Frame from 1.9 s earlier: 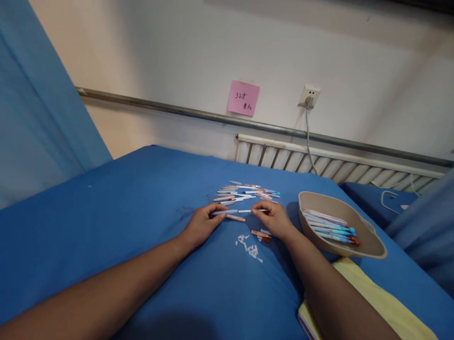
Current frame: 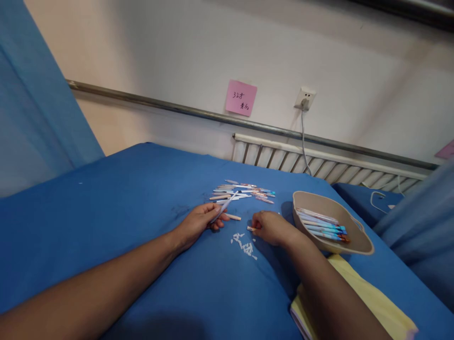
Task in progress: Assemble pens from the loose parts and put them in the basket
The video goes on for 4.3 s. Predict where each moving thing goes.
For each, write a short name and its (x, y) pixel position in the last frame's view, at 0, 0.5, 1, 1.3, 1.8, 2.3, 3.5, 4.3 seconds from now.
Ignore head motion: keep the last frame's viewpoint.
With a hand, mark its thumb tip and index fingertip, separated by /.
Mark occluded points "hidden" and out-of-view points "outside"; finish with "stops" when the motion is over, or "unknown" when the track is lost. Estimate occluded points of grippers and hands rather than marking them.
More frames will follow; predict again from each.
lavender pen barrel: (221, 211) (227, 209) (231, 213) (231, 215) (222, 218) (221, 217) (228, 219) (224, 214)
white ink refill: (228, 201) (239, 201) (242, 209) (242, 211) hidden hidden hidden hidden
orange upper pen section: (253, 230) (255, 206) (254, 206) (253, 208) (246, 215) (246, 216) (243, 216) (238, 204)
left hand: (224, 207)/(225, 216) (226, 212)/(225, 214) (229, 217)/(228, 218) (229, 219)/(228, 219) (229, 221)/(227, 219) (228, 218)/(226, 212) (230, 216)/(228, 220) (228, 213)/(227, 216)
right hand: (255, 232)/(254, 231) (253, 206)/(255, 209) (253, 205)/(252, 208) (252, 207)/(250, 210) (240, 216)/(238, 217) (239, 217)/(238, 218) (238, 217)/(235, 219) (279, 214)/(277, 208)

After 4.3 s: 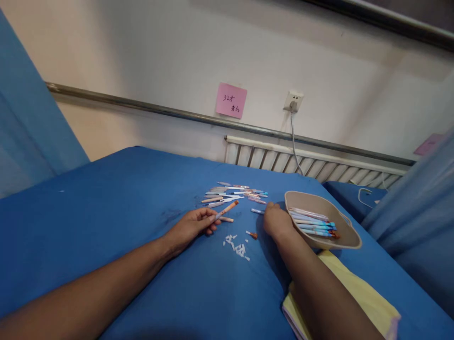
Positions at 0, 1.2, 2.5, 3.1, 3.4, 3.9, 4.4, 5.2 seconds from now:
lavender pen barrel: (216, 217) (220, 221) (223, 228) (224, 232) (225, 231) (230, 219) (302, 197) (303, 202)
orange upper pen section: (230, 207) (236, 215) (240, 225) (240, 226) (242, 226) (243, 210) (323, 191) (322, 206)
translucent blue pen topper: hidden (259, 216) (253, 221) (252, 223) (253, 223) (253, 201) (342, 185) (339, 209)
left hand: (219, 217)/(219, 219) (223, 222)/(223, 222) (224, 229)/(227, 231) (227, 235)/(229, 236) (229, 235)/(230, 237) (235, 223)/(234, 224) (309, 200)/(303, 200) (308, 208)/(305, 208)
right hand: (271, 215)/(270, 209) (260, 218)/(258, 216) (254, 219)/(255, 221) (253, 217)/(255, 223) (256, 215)/(255, 227) (268, 203)/(248, 219) (252, 215)/(244, 225) (244, 225)/(238, 214)

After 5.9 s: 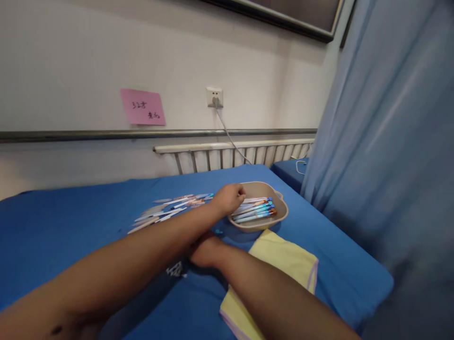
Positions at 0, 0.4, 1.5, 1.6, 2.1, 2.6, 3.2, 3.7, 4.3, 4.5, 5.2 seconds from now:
peach pen barrel: (146, 256) (146, 256) (146, 256) (146, 256) (146, 256) (146, 256) (146, 264) (147, 267) (146, 256) stops
white ink refill: hidden hidden (157, 241) (158, 241) (165, 245) (165, 246) (179, 228) (188, 220) (182, 233) stops
lavender pen barrel: hidden hidden (140, 249) (141, 249) (150, 252) (131, 261) (149, 253) stops
left hand: (243, 198)/(243, 198) (135, 248)/(138, 247) (151, 246)/(152, 246) (152, 247)/(150, 248) (160, 247)/(162, 247) (138, 250)/(142, 249) (146, 272)/(151, 262) (147, 267)/(150, 270) (147, 257)/(152, 258) (146, 253)/(150, 257) (148, 256)/(151, 258)
right hand: (183, 248)/(173, 243) (195, 224)/(196, 230) (188, 237)/(193, 242) (188, 239)/(192, 243) (187, 243)/(189, 247) (177, 243)/(172, 236) (185, 239)/(186, 242) (193, 223)/(198, 228) (193, 219)/(195, 223) stops

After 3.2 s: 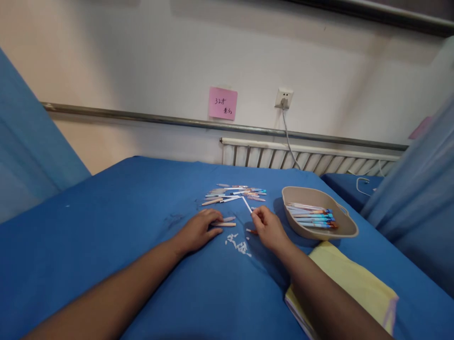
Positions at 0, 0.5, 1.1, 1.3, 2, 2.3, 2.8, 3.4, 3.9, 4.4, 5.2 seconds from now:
peach pen barrel: (224, 224) (226, 227) (225, 218) (225, 218) (227, 218) (228, 218) (233, 228) (236, 227) (237, 224) (240, 221) (242, 220)
white ink refill: (248, 205) (257, 200) (253, 209) (253, 208) (254, 208) (249, 211) (246, 218) (248, 216) (250, 214) hidden hidden
left hand: (223, 230)/(225, 224) (224, 226)/(225, 230) (226, 219)/(225, 221) (226, 216)/(225, 220) (227, 219)/(226, 222) (229, 221)/(227, 223) (235, 224)/(234, 226) (236, 231)/(236, 231) (230, 219)/(231, 223) (228, 196)/(228, 199) (233, 194)/(231, 197)
right hand: (253, 215)/(251, 218) (263, 203)/(264, 209) (266, 201)/(263, 204) (267, 200)/(264, 204) (269, 200)/(265, 203) (261, 203)/(258, 207) (248, 212)/(243, 220) (246, 213)/(243, 220) (250, 209)/(247, 216) (252, 206)/(249, 214) (252, 205)/(250, 213)

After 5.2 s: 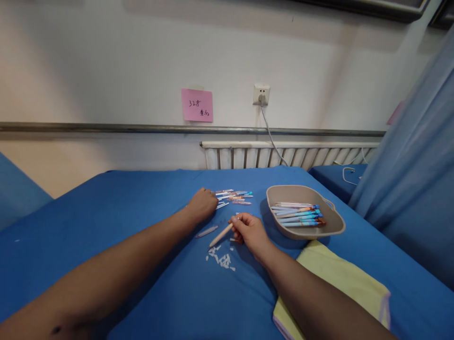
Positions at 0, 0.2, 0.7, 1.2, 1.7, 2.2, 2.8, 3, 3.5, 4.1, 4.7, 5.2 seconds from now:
peach pen barrel: (221, 235) (221, 235) (207, 246) (208, 250) (210, 257) (211, 261) (210, 260) (208, 256) (212, 254) (201, 246) stops
white ink refill: hidden hidden (222, 236) (218, 239) (227, 232) (226, 234) (221, 240) (222, 238) (223, 232) (230, 226) stops
left hand: (216, 203)/(215, 207) (215, 208)/(214, 210) (207, 237)/(204, 240) (208, 243)/(206, 248) (210, 253)/(208, 256) (211, 257)/(211, 258) (211, 256)/(209, 260) (208, 252)/(207, 255) (212, 257)/(211, 242) (207, 247)/(211, 244) (208, 248)/(211, 248) (208, 250)/(212, 249)
right hand: (231, 217)/(232, 225) (233, 216)/(232, 224) (232, 221)/(229, 227) (220, 237)/(219, 238) (241, 218)/(240, 221) (239, 220)/(237, 224) (228, 228)/(231, 232) (227, 228)/(230, 234) (230, 225)/(232, 229) (239, 219)/(240, 223) stops

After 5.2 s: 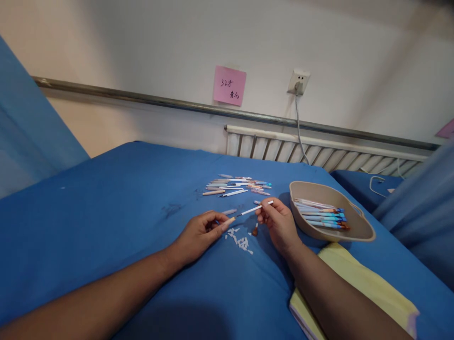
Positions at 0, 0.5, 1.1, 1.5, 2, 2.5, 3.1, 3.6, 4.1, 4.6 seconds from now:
peach pen barrel: (224, 224) (224, 226) (228, 233) (222, 231) (215, 223) (203, 211) (204, 212) (211, 213) (217, 219) (219, 220)
white ink refill: (253, 209) (253, 210) (238, 226) (237, 213) (228, 203) (213, 192) (214, 194) (222, 201) (232, 210) (232, 214)
light blue upper pen section: (260, 203) (260, 203) (260, 203) (260, 203) (260, 203) (260, 203) (260, 204) (248, 200) (247, 207) (242, 208)
left hand: (230, 225)/(231, 226) (231, 226)/(232, 227) (235, 232)/(235, 236) (230, 223)/(232, 229) (222, 215)/(224, 215) (210, 204)/(211, 203) (212, 204)/(212, 205) (218, 210)/(218, 212) (224, 219)/(224, 220) (225, 222)/(225, 221)
right hand: (264, 203)/(262, 207) (261, 205)/(259, 209) (245, 218)/(233, 222) (258, 205)/(252, 214) (253, 222)/(255, 226) (234, 221)/(227, 212) (264, 206)/(262, 200) (249, 203)/(249, 202) (252, 201)/(251, 199) (243, 206)/(243, 203)

